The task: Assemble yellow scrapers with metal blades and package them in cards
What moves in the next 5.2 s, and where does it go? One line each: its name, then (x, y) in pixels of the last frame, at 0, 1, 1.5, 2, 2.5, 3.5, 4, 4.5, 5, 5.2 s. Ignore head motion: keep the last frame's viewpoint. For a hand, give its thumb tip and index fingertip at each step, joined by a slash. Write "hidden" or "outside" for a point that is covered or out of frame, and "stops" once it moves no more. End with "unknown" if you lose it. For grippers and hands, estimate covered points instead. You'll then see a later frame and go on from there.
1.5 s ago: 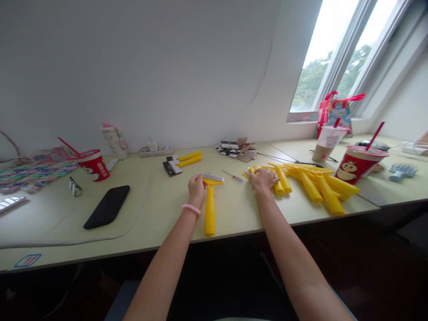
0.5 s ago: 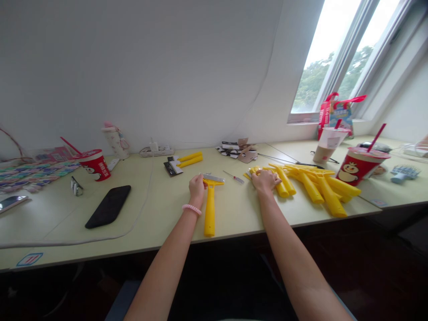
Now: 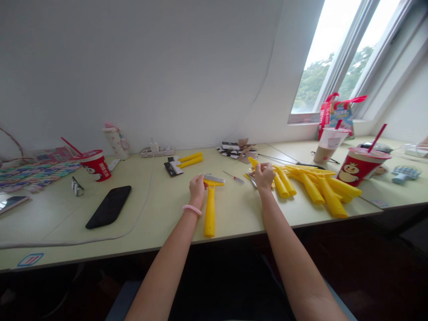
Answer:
yellow plastic blade clamp plate: (253, 163) (219, 171) (214, 178) (212, 180) stops
right hand: (258, 164)/(258, 164) (224, 178)/(222, 170) (219, 183)/(220, 185) (221, 183)/(217, 183) (220, 182)/(219, 182) (218, 182)/(216, 181) stops

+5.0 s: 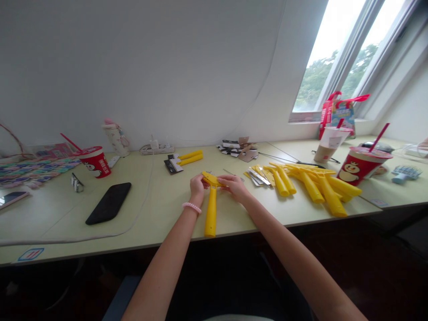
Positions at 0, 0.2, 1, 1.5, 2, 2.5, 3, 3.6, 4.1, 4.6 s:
yellow scraper handle with metal blade: (212, 206) (212, 206) (211, 206) (211, 206) (211, 206) (208, 206) (209, 201) (209, 197) (205, 193) (205, 195)
yellow plastic blade clamp plate: (211, 178) (211, 178) (210, 178) (210, 178) (210, 179) (210, 179) (213, 177) (209, 174) (197, 172) (198, 173)
left hand: (204, 176)/(207, 179) (204, 176)/(207, 179) (201, 174)/(205, 179) (201, 175)/(205, 179) (201, 174)/(205, 179) (201, 171)/(205, 178) (212, 172)/(214, 179) (209, 173)/(211, 178) (198, 173)/(200, 176) (200, 173)/(202, 175)
right hand: (217, 179)/(215, 179) (217, 180)/(215, 179) (217, 179)/(214, 179) (217, 181)/(214, 179) (218, 182)/(214, 178) (217, 181)/(213, 178) (220, 179)/(216, 174) (229, 174)/(225, 171) (223, 180)/(219, 177) (214, 177)/(211, 180)

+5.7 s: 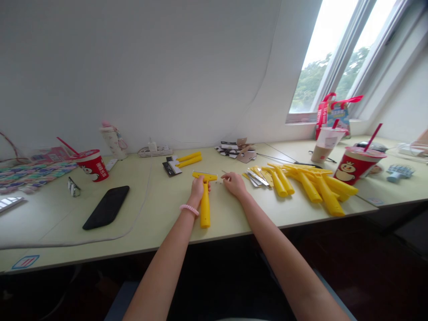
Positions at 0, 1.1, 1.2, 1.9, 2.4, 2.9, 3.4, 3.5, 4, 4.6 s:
yellow scraper handle with metal blade: (205, 199) (210, 207) stops
yellow plastic blade clamp plate: (205, 176) (224, 187) stops
left hand: (205, 176)/(207, 179) (224, 184)/(225, 188) (224, 186)/(226, 188) (225, 188)/(226, 190) (224, 182)/(227, 188) (224, 183)/(226, 187) stops

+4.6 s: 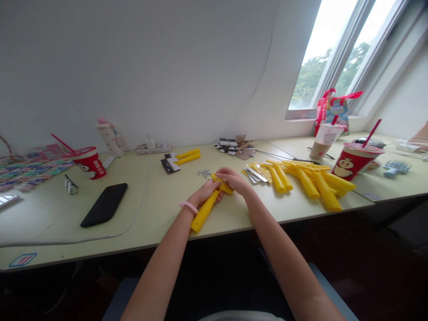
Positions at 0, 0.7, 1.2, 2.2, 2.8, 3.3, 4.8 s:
yellow scraper handle with metal blade: (209, 203) (204, 195) (204, 196) (204, 198) (205, 199) (206, 199) (203, 177)
yellow plastic blade clamp plate: (222, 184) (202, 174) (205, 175) (209, 176) (213, 177) (214, 177) (202, 156)
left hand: (223, 182)/(224, 185) (203, 174)/(203, 176) (206, 176)/(206, 177) (210, 177)/(210, 179) (213, 177)/(215, 180) (209, 178)/(203, 173) (207, 169)/(201, 157)
right hand: (218, 175)/(218, 174) (216, 179)/(214, 179) (223, 176)/(221, 177) (216, 178)/(215, 177) (216, 176)/(216, 177) (218, 177)/(218, 176) (212, 180)/(210, 178)

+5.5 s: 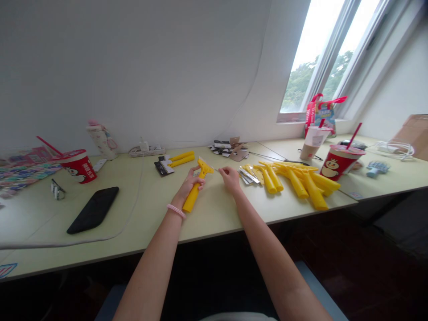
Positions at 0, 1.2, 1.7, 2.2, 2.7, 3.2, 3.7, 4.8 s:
small screwdriver with clear and red handle: hidden (225, 175) (228, 162) (221, 168) stops
right hand: (220, 170)/(219, 173) (229, 175)/(229, 172) (233, 163)/(230, 162) (228, 166)/(223, 167) (227, 166)/(222, 167) (228, 167)/(223, 167) (228, 167)/(223, 167) (228, 163)/(226, 165)

